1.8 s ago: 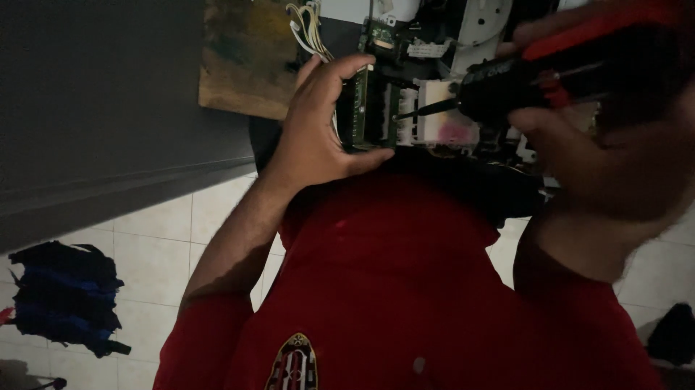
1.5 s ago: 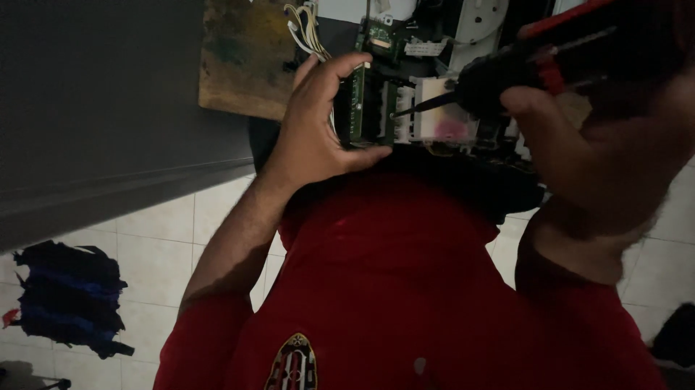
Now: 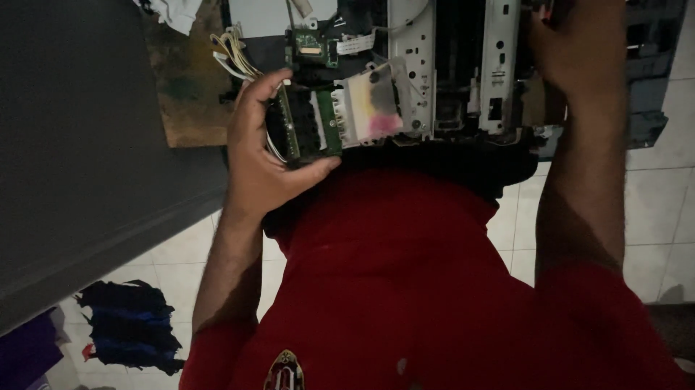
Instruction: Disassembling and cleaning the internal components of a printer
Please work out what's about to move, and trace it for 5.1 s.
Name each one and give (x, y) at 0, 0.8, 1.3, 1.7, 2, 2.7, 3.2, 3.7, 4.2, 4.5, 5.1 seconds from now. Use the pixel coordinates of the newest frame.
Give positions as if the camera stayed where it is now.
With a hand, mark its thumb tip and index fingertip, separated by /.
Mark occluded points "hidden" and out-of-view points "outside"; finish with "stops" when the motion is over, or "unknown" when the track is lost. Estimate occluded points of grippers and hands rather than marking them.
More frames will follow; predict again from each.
black ink cartridge assembly with colored tabs: (309, 121) (275, 108) (290, 101) (300, 106) (270, 73) (243, 60) (270, 77) (269, 74) (274, 81) (273, 83) (304, 75)
left hand: (335, 151)/(285, 76) (298, 149)/(260, 69) (319, 147)/(279, 51) (329, 161)/(293, 46) (247, 131)/(68, 35) (252, 105)/(238, 69) (282, 121)/(252, 74) (273, 110)/(234, 57) (274, 113)/(233, 53) (266, 112)/(236, 73) (312, 121)/(241, 35)
right hand: (539, 8)/(538, 1) (572, 19)/(605, 8) (383, 160)/(419, 11) (307, 166)/(285, 23) (312, 138)/outside (389, 139)/(460, 41) (348, 109)/(398, 18) (334, 129)/(368, 32) (322, 137)/(338, 43) (320, 138)/(333, 46) (319, 143)/(359, 25)

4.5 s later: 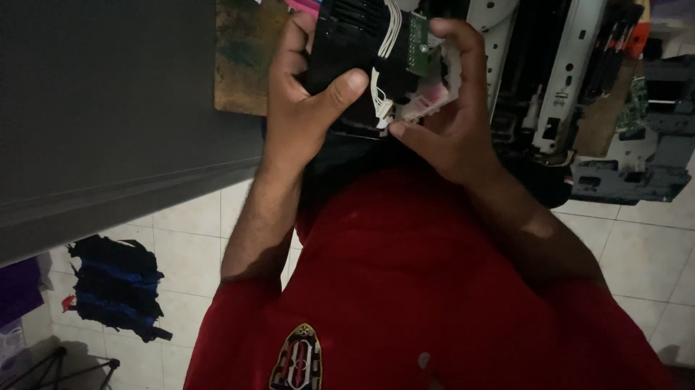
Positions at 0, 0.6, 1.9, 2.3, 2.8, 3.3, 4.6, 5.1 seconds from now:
black ink cartridge assembly with colored tabs: (369, 52) (393, 52) (401, 43) (428, 44) (422, 52) (416, 51) (345, 106) (354, 104)
left hand: (361, 77)/(337, 35) (389, 99)/(342, 2) (311, 94)/(307, 75) (380, 125)/(378, 112) (391, 128)/(392, 119) (378, 127)/(377, 134) (288, 93)/(307, 90) (316, 102)/(315, 75)
right hand: (393, 117)/(437, 26) (387, 124)/(465, 11) (410, 78)/outside (425, 96)/outside (419, 99)/outside (414, 102)/outside (366, 147)/(342, 49) (366, 144)/(363, 45)

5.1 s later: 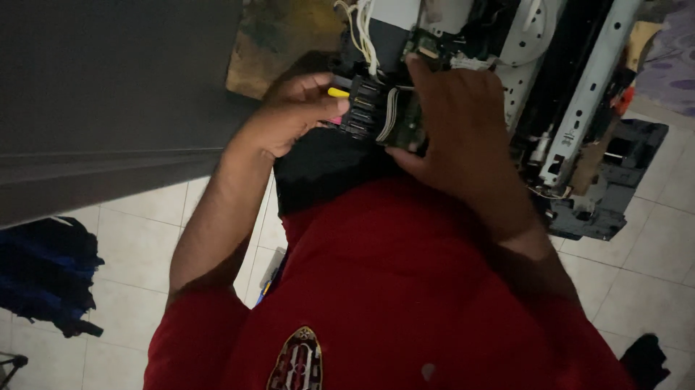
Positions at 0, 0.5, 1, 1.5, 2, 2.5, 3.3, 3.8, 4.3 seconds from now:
white cables with connectors: (367, 41) (367, 41) (367, 41) (367, 41) (378, 34) (384, 55) (379, 49) (378, 36) (378, 36)
left hand: (342, 104)/(339, 77) (339, 101)/(343, 101) (359, 100)/(324, 103) (360, 42)/outside (378, 31)/(372, 27) (371, 49)/(377, 50) (369, 43)/(369, 26) (313, 12)/outside (323, 50)/(332, 41)
right hand: (388, 154)/(407, 59) (390, 152)/(412, 72) (398, 163)/(423, 83) (460, 160)/(491, 107) (430, 170)/(442, 136) (431, 168)/(442, 134) (429, 167)/(439, 134) (433, 171)/(445, 138) unknown

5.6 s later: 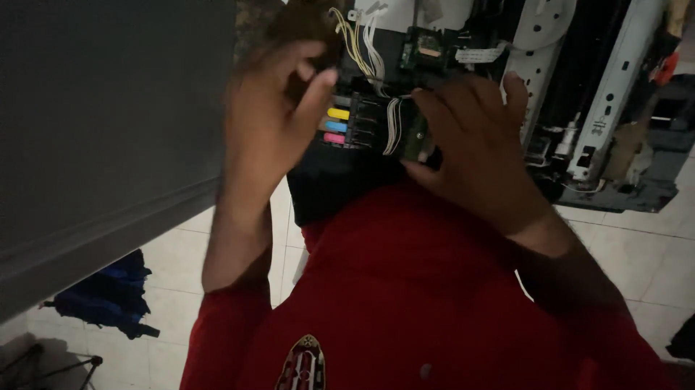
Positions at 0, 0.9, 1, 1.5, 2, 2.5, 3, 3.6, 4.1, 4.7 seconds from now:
black ink cartridge assembly with colored tabs: (380, 126) (382, 126) (382, 127) (383, 123) (409, 119) (399, 115) (416, 108) (407, 109) (401, 120) (396, 121)
small stained piece of tissue: (430, 11) (430, 11) (430, 11) (430, 11) (430, 11) (430, 11) outside outside (529, 138) (453, 162)
white cables with connectors: (371, 46) (394, 62) (394, 64) (366, 57) (365, 34) stops
left hand: (338, 73)/(323, 58) (403, 62)/(391, 65) (402, 66)/(384, 78) (379, 65)/(364, 65) (381, 172)/(372, 43) (400, 147)/(359, 29) (415, 141)/(371, 20) (398, 117)/(367, 32) (390, 94)/(384, 40) (381, 92)/(380, 46)
right hand: (409, 159)/(419, 95) (411, 159)/(422, 97) (411, 161)/(422, 97) (408, 160)/(425, 85) (427, 156)/(474, 80) (457, 158)/(503, 55) unknown

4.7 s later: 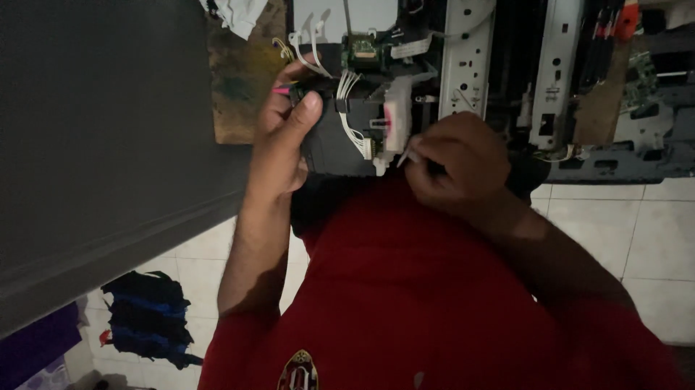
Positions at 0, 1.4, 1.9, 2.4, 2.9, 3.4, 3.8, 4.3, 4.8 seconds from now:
small stained piece of tissue: (409, 154) (393, 167) (394, 165) (391, 170) (393, 164) stops
right hand: (419, 146)/(421, 148) (390, 167)/(397, 167) (394, 168)/(403, 163) (391, 169)/(399, 175) (391, 164)/(398, 166) (391, 156)/(400, 155) (388, 168)/(394, 164) (392, 171)/(394, 168) (403, 163)/(398, 162)

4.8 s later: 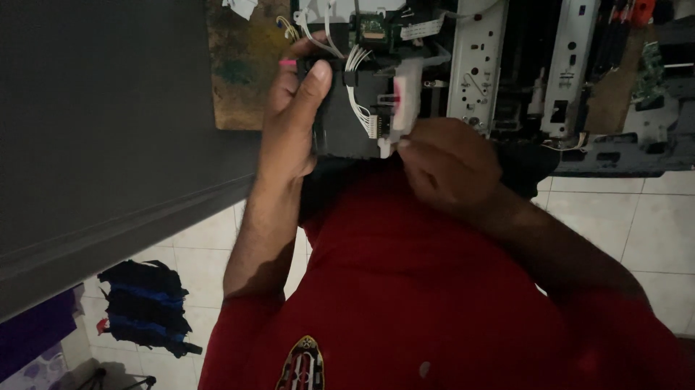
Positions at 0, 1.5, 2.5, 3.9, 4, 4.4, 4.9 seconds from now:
black ink cartridge assembly with colored tabs: (352, 104) (349, 106) (348, 96) (346, 119) (345, 118) stops
left hand: (319, 73)/(318, 38) (313, 73)/(315, 41) (325, 99)/(300, 32) (335, 101)/(327, 71) (332, 104)/(322, 71) (324, 107)/(265, 56) (309, 101)/(305, 76)
right hand: (411, 149)/(406, 147) (394, 144)/(402, 143) (373, 159)/(408, 41) (380, 156)/(364, 67) (374, 159)/(365, 72) (379, 151)/(379, 90) (381, 146)/(376, 97)

